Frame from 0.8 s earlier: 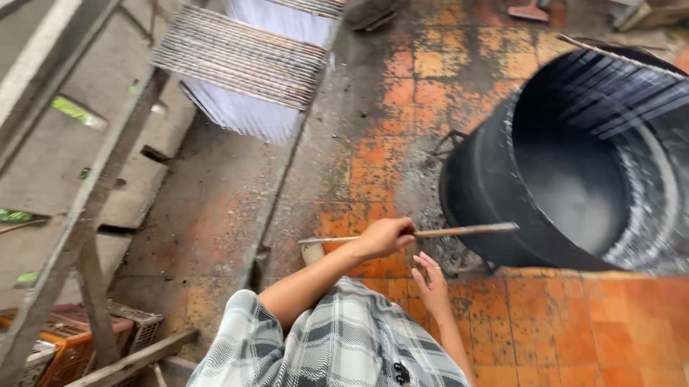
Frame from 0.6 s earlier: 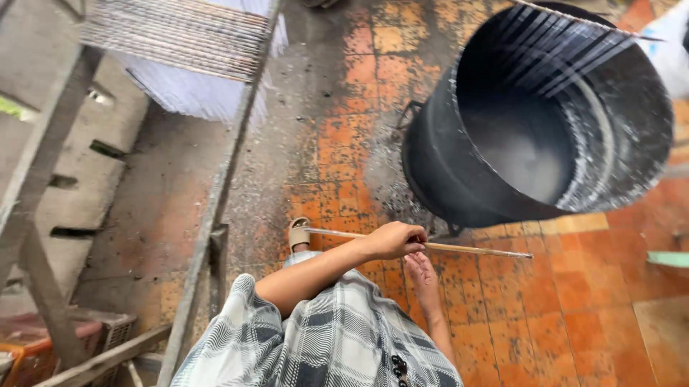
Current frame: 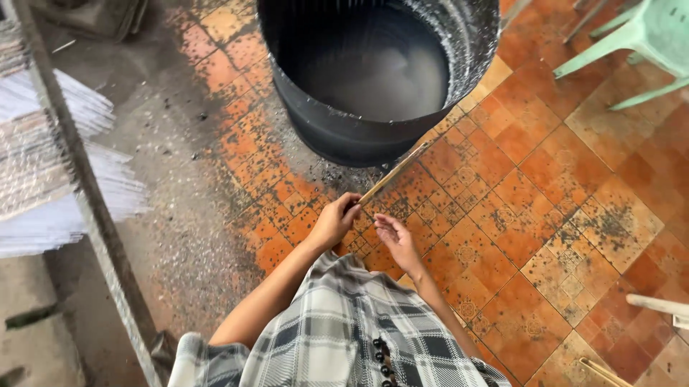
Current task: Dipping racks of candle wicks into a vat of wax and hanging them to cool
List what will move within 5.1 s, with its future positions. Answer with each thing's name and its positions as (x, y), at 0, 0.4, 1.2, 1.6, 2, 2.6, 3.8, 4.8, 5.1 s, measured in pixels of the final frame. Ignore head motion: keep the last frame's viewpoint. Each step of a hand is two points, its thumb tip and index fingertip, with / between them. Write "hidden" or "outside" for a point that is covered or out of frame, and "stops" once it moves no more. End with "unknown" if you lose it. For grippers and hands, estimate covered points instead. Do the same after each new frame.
thin wooden stick: (358, 204) (359, 180) (360, 190) (342, 187) (337, 173) (372, 124) outside outside outside
left hand: (361, 209)/(363, 201) (359, 175)/(370, 178) (362, 199)/(366, 173) (341, 192)/(340, 173) (338, 174)/(338, 160) (372, 127)/(375, 114) outside outside outside
right hand: (378, 232)/(378, 214) (377, 210)/(379, 197) (406, 191)/(397, 174) (378, 158)/(373, 153) (367, 120)/(362, 114) (438, 104)/(440, 92) outside outside outside

